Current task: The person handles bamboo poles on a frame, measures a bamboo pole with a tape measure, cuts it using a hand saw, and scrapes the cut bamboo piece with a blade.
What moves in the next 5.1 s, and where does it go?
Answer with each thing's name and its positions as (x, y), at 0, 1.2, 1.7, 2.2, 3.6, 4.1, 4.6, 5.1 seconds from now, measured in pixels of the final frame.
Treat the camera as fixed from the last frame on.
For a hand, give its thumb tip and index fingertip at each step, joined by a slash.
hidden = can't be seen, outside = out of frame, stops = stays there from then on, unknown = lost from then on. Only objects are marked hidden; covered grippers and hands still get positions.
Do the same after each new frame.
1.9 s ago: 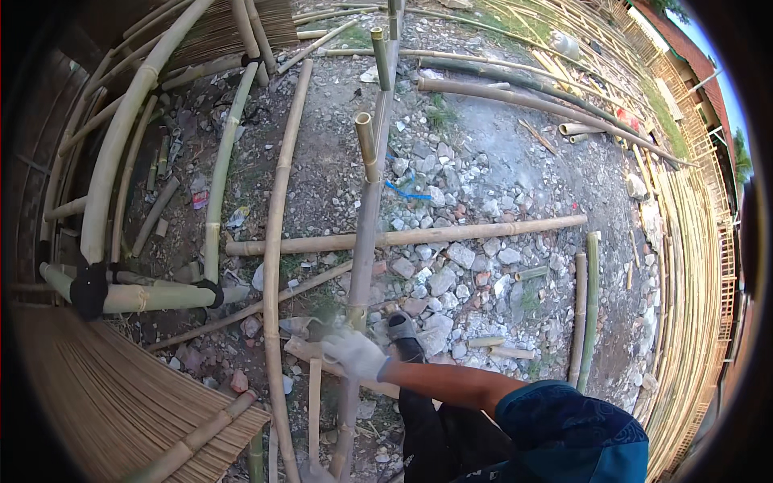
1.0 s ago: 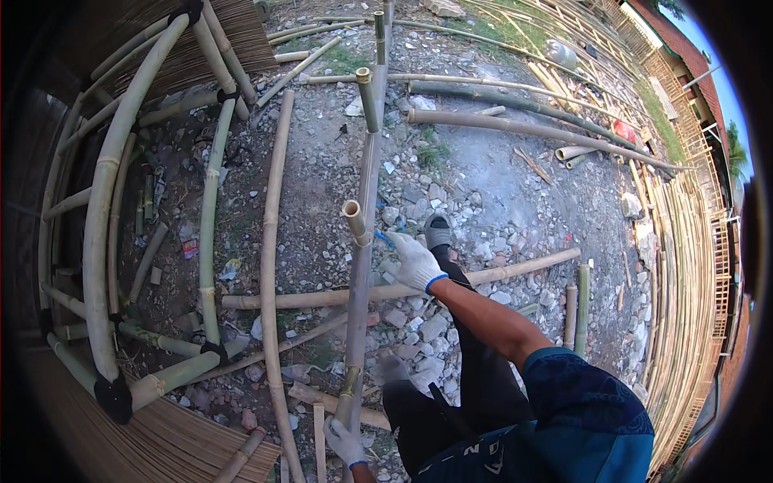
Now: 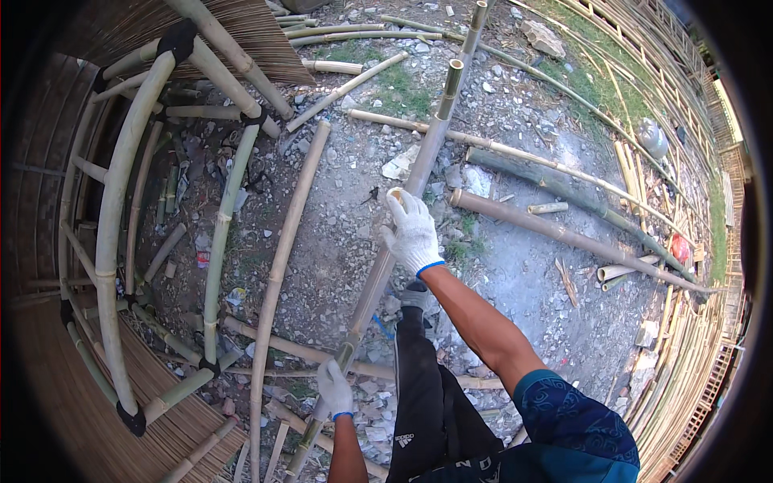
long bamboo rail with upright pegs: (384, 266) (435, 126) (459, 74) (465, 76) (476, 22) (466, 50) (458, 81) (469, 50)
left hand: (331, 363)/(331, 361) (417, 220)/(401, 217) (447, 103)/(428, 102) (445, 83)/(437, 86) (467, 23)/(455, 26) (452, 29)/(440, 35) (425, 40)/(423, 52) (453, 27)/(455, 36)
right hand: (387, 231)/(390, 202) (456, 90)/(466, 74) (445, 97)/(447, 88) (445, 92)/(439, 86) (496, 31)/(493, 37) (529, 26)/(534, 29) (511, 22)/(523, 25) (520, 14)/(515, 13)

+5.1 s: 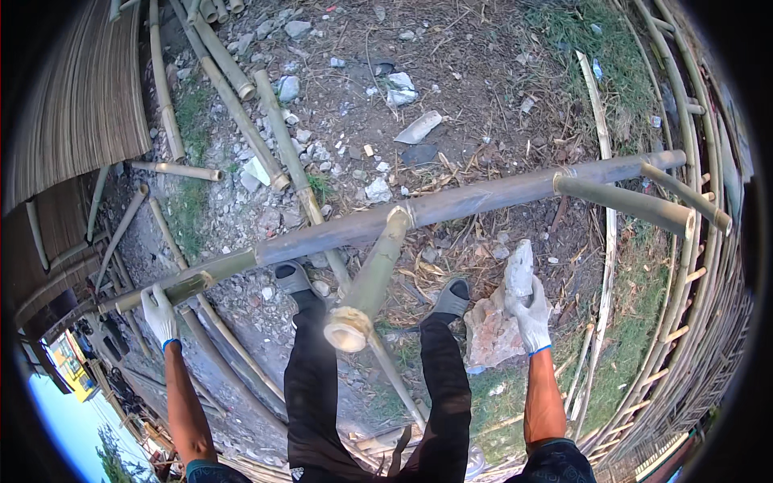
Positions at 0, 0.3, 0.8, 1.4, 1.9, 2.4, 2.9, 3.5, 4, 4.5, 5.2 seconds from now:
long bamboo rail with upright pegs: (326, 235) (311, 246) (300, 253) stops
pale grey stone: (519, 272) (354, 176) (315, 213) (306, 218) (308, 219) (316, 216) (308, 213) (305, 215) (311, 215) (308, 217) (299, 220)
left hand: (156, 283)/(159, 290) (174, 301)/(175, 302) (183, 316)/(183, 314) (180, 315)/(174, 307) (176, 300)/(167, 292) (178, 301)/(168, 293) (168, 295)/(158, 286) (177, 296)/(171, 295) (191, 326)/(187, 318) (189, 316)/(185, 312) (194, 327)/(181, 319)
right hand: (510, 297)/(532, 272) (387, 214)/(377, 145) (331, 210)/(320, 195) (308, 223)/(308, 221) (312, 211)/(310, 205) (318, 204)/(318, 204) (317, 200)/(315, 186) (351, 264)/(365, 250) (326, 213)/(340, 197) (326, 215)/(330, 199) (328, 219)/(342, 209)

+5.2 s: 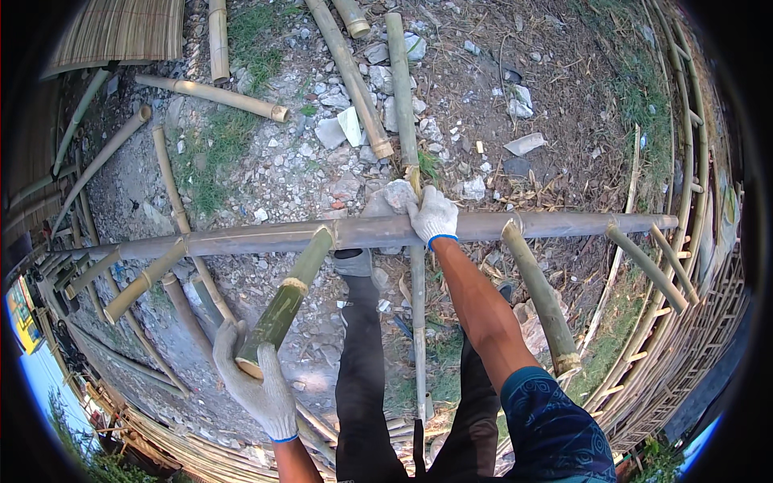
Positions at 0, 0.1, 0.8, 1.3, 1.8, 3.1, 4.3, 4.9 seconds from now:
long bamboo rail with upright pegs: (344, 233) (346, 232) (359, 246) (367, 249) (379, 246) (123, 208) stops
left hand: (265, 343)/(232, 328) (267, 345)/(231, 330) (249, 301)/(242, 297) (244, 284)/(214, 268) (227, 277)/(186, 255) (332, 406)/(339, 404) (120, 407)/(124, 402) (174, 395)/(188, 398)
right hand: (410, 203)/(426, 196) (417, 210)/(431, 198) (567, 269)/(544, 271) (574, 254)/(542, 256) (573, 264)/(542, 263) (507, 346)/(511, 339) (129, 311)/(134, 299) (105, 284)/(110, 273)

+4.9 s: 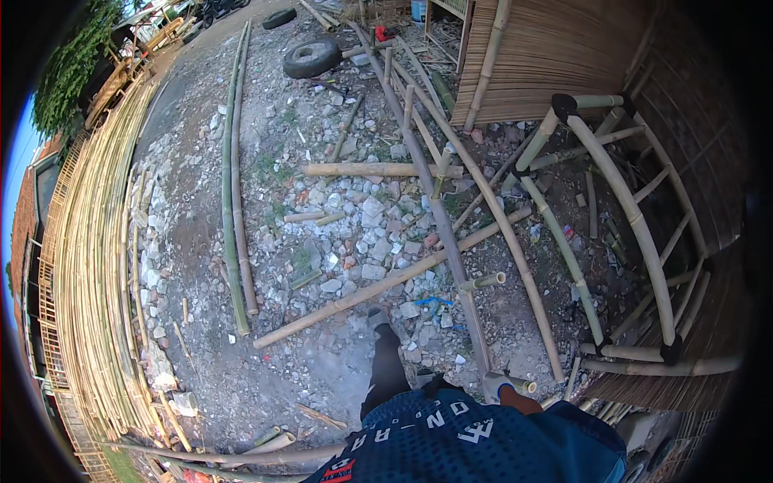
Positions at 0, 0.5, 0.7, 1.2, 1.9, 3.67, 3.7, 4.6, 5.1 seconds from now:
thin tan bamboo pole: (493, 181) (493, 181) (493, 181) (493, 181) (493, 181) (493, 181) (493, 181) (414, 194) (395, 218)
left hand: (344, 428)/(340, 436) (310, 217)/(315, 223) (319, 177)/(321, 181) (290, 234)/(291, 245) (354, 155)/(355, 161) (345, 202)/(357, 200) stops
right hand: (474, 377)/(481, 380) (424, 252)/(431, 256) (404, 233)/(412, 236) (426, 207)/(426, 218) (386, 223)/(389, 235) (358, 295)/(366, 301) (358, 296)/(365, 301) (373, 261)/(379, 268) (370, 271)/(378, 277)

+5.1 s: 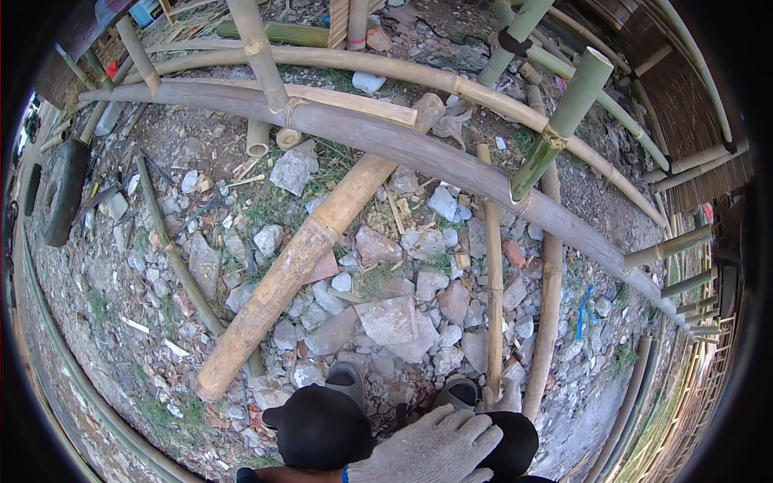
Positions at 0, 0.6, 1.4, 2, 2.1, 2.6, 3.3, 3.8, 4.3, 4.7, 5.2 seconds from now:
thin tan bamboo pole: (495, 314) (486, 301) (549, 425) hidden hidden hidden hidden hidden hidden hidden (52, 120)
left hand: (488, 472)/(494, 438) (496, 455)/(494, 426) (475, 384)/(464, 367) outside/(177, 472) (150, 482)/(160, 478) unknown
right hand: (491, 389)/(508, 380) (494, 380)/(494, 377) (508, 473)/(510, 467) outside outside unknown

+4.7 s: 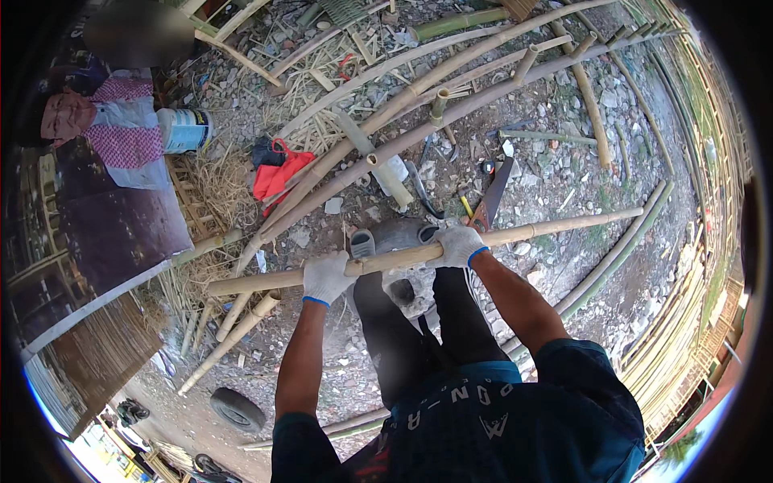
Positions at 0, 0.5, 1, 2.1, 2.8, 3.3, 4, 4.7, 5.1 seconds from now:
thin tan bamboo pole: (423, 254) (432, 232) (459, 223) (465, 218) (479, 220) (479, 220) (457, 221) (432, 236) (415, 222)
hand saw with reddish handle: (492, 199) (492, 199) (492, 199) (492, 199) (488, 188) (482, 187) (491, 203) stops
left hand: (357, 273)/(342, 264) (378, 239)/(371, 228) (404, 229)/(401, 218) (406, 226)/(400, 216) (401, 231)/(392, 227) (399, 239)/(390, 226) (392, 236)/(385, 222) (392, 247)/(385, 234) (353, 237)/(344, 231)
right hand: (430, 263)/(439, 242) (440, 238)/(443, 228) (450, 228)/(455, 222) (477, 233)/(483, 230) (467, 232)/(473, 226) (468, 228)/(474, 226) (484, 246)/(487, 237) (521, 235)/(508, 223) (508, 215)/(501, 211)

